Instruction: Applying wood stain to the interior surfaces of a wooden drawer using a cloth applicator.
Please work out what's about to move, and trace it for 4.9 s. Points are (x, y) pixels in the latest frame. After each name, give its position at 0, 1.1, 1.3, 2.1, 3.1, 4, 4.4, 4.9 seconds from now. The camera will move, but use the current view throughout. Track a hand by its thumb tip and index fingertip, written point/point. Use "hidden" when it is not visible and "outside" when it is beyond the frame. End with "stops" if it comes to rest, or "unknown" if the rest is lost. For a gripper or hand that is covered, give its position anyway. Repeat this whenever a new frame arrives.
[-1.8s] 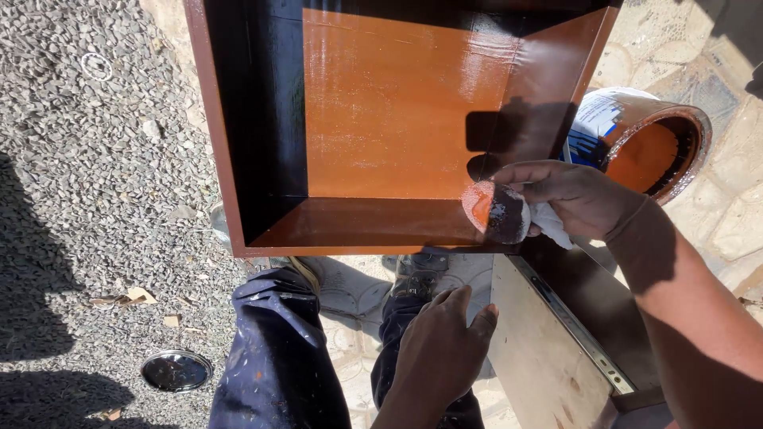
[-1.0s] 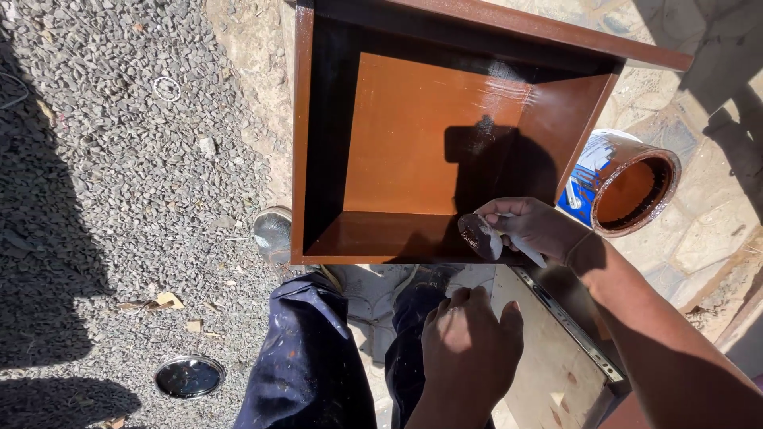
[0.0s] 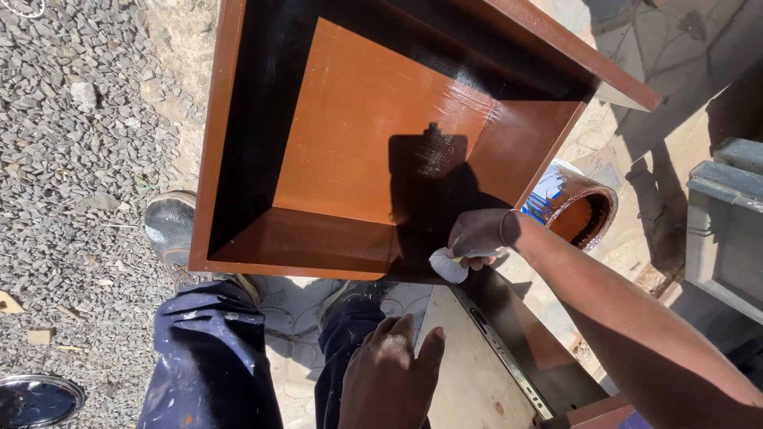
white cloth applicator pad: (449, 265) (427, 229) (384, 227) (454, 279) (319, 298) (370, 233) (416, 262) (219, 266)
left hand: (439, 330)/(416, 329) (421, 301)/(401, 297) (371, 279)/(374, 282) (337, 270)/(346, 268) (271, 264)/(289, 266) (168, 259)/(184, 248) (102, 267)/(121, 257) (57, 279)/(74, 263)
right hand: (450, 251)/(465, 262) (443, 203)/(437, 206) (381, 217)/(391, 226) (461, 269)/(459, 271) (330, 296)/(332, 287) (374, 219)/(378, 219) (401, 249)/(410, 260) (222, 248)/(228, 251)

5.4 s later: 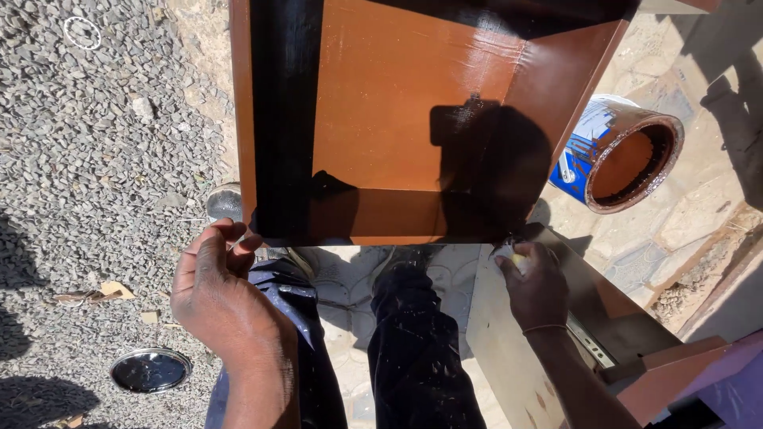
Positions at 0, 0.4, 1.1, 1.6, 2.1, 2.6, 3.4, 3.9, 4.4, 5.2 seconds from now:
white cloth applicator pad: (509, 256) (433, 272) (429, 252) (362, 247) (536, 256) (613, 165) (607, 165) (616, 188) (537, 204) (349, 195)
left hand: (213, 240)/(225, 231) (156, 240)/(170, 223) (105, 254)/(115, 223) (188, 231)/(197, 209) (431, 244)/(442, 243) (661, 316)/(606, 256) (627, 272)/(562, 236) (534, 251)/(504, 218) (332, 195)/(339, 186) (211, 230)/(222, 214)
right hand: (504, 261)/(519, 254) (441, 267)/(437, 268) (425, 254)/(434, 247) (364, 255)/(365, 262) (545, 256)/(552, 254) (611, 167)/(624, 158) (617, 150)/(616, 158) (618, 175)/(621, 185) (561, 183)/(541, 189) (367, 181)/(360, 196)

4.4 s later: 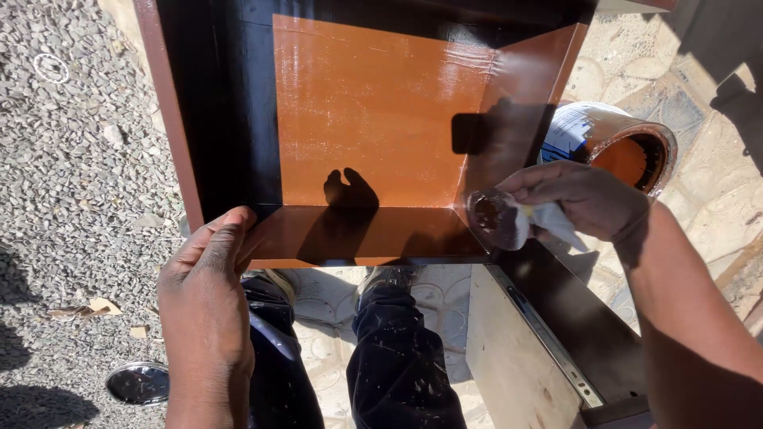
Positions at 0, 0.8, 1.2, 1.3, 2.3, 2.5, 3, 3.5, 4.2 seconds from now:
white cloth applicator pad: (501, 219) (312, 211) (440, 215) (407, 209) (268, 235) (331, 213) (260, 239) (387, 242) (438, 221)
left hand: (236, 218)/(251, 208) (117, 255)/(131, 238) (87, 277)/(110, 255) (75, 280)/(96, 260) (33, 294)/(57, 267) (40, 293)/(60, 266) (86, 276)/(106, 255) (165, 267)/(182, 249) (146, 266)/(155, 248)
right hand: (524, 197)/(505, 203) (329, 196)/(324, 211) (439, 205)/(432, 211) (404, 199)/(403, 203) (260, 220)/(259, 231) (332, 207)/(325, 215) (272, 223)/(279, 227) (394, 231)/(405, 233) (435, 215)/(444, 217)

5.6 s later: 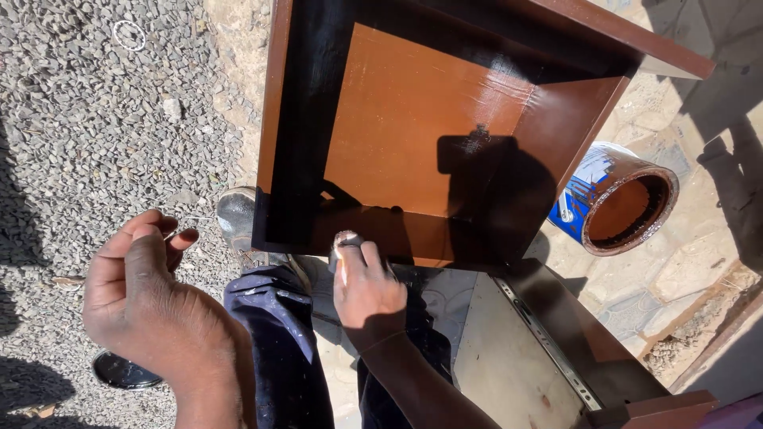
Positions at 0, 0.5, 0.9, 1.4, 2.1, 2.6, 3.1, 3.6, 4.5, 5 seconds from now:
white cloth applicator pad: (343, 248) (517, 289) (370, 257) (362, 250) (476, 280) (409, 293) (510, 281) (493, 284) (642, 237) (647, 233)
left hand: (144, 234)/(154, 215) (167, 231)/(179, 209) (131, 240)/(137, 217) (82, 266)/(89, 242) (320, 269)/(335, 257) (327, 252)/(340, 242) (452, 282)/(459, 282) (467, 293)/(470, 304) (585, 339)/(543, 295) (588, 319)/(548, 284)
right hand: (346, 260)/(346, 255) (517, 287)/(526, 287) (374, 265)/(379, 250) (364, 233)/(370, 240) (467, 284)/(477, 280) (431, 287)/(424, 285) (525, 287)/(518, 276) (509, 293)/(507, 288) (654, 240)/(659, 237) (657, 231)/(662, 232)

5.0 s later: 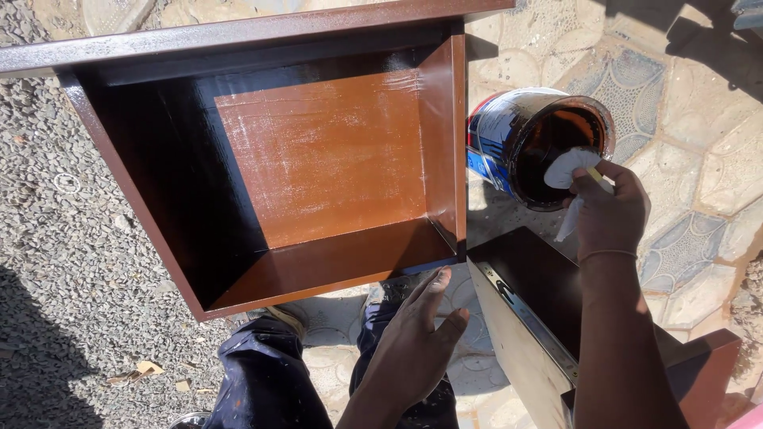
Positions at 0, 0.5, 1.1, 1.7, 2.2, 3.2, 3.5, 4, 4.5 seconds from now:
white cloth applicator pad: (572, 173) (533, 141) (547, 157) (551, 172) (550, 170) (405, 236) (386, 318) (247, 362) (234, 285)
glossy brown wooden drawer: (304, 164) (304, 164) (304, 164) (304, 164) (304, 164) (300, 177) (266, 177) (249, 221) (252, 229)
left hand: (464, 305)/(447, 272) (481, 292)/(462, 256) (454, 274)/(441, 256) (450, 275)/(441, 259) (446, 281)/(439, 264) (215, 47)/(208, 57) (76, 104)/(71, 112) (20, 391)/(40, 402) outside/(200, 426)
right hand: (579, 167)/(589, 165) (533, 143)/(536, 131) (563, 144)/(566, 149) (566, 158)/(562, 159) (565, 166)/(565, 165) (429, 220)/(417, 234) (396, 312)/(411, 328) (268, 353)/(261, 346) (245, 276)/(246, 282)

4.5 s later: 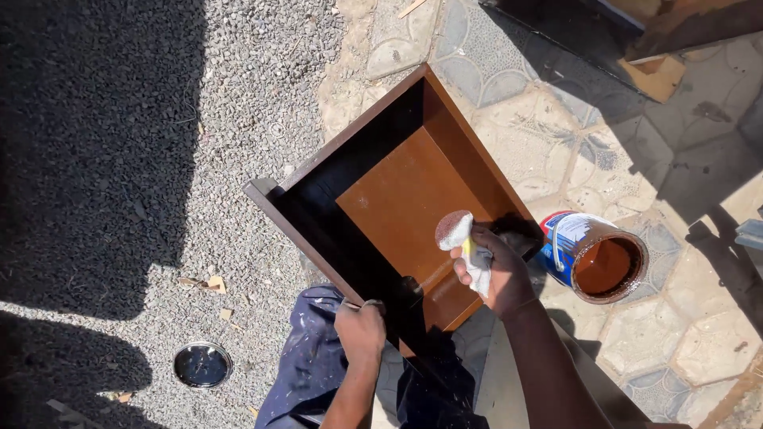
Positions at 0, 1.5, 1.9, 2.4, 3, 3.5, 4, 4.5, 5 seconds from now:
white cloth applicator pad: (460, 238) (412, 139) (463, 247) (406, 160) (412, 168) (436, 256) (578, 287) (596, 260) (585, 254)
glossy brown wooden drawer: (399, 220) (381, 228) stops
left hand: (373, 314)/(374, 313) (405, 235)/(416, 241) (411, 242)/(419, 244) (398, 244)/(406, 247) (390, 233)/(400, 232) (403, 254)/(410, 251) (512, 321)/(509, 306) (595, 345)/(570, 317) (570, 343)/(556, 318)
right hand: (475, 236)/(466, 240) (401, 166)/(404, 164) (463, 254)/(466, 250) (423, 176)/(422, 174) (412, 186)/(423, 183) (441, 260)/(441, 253) (589, 285)/(587, 283) (598, 263)/(607, 253) (588, 256)/(586, 251)

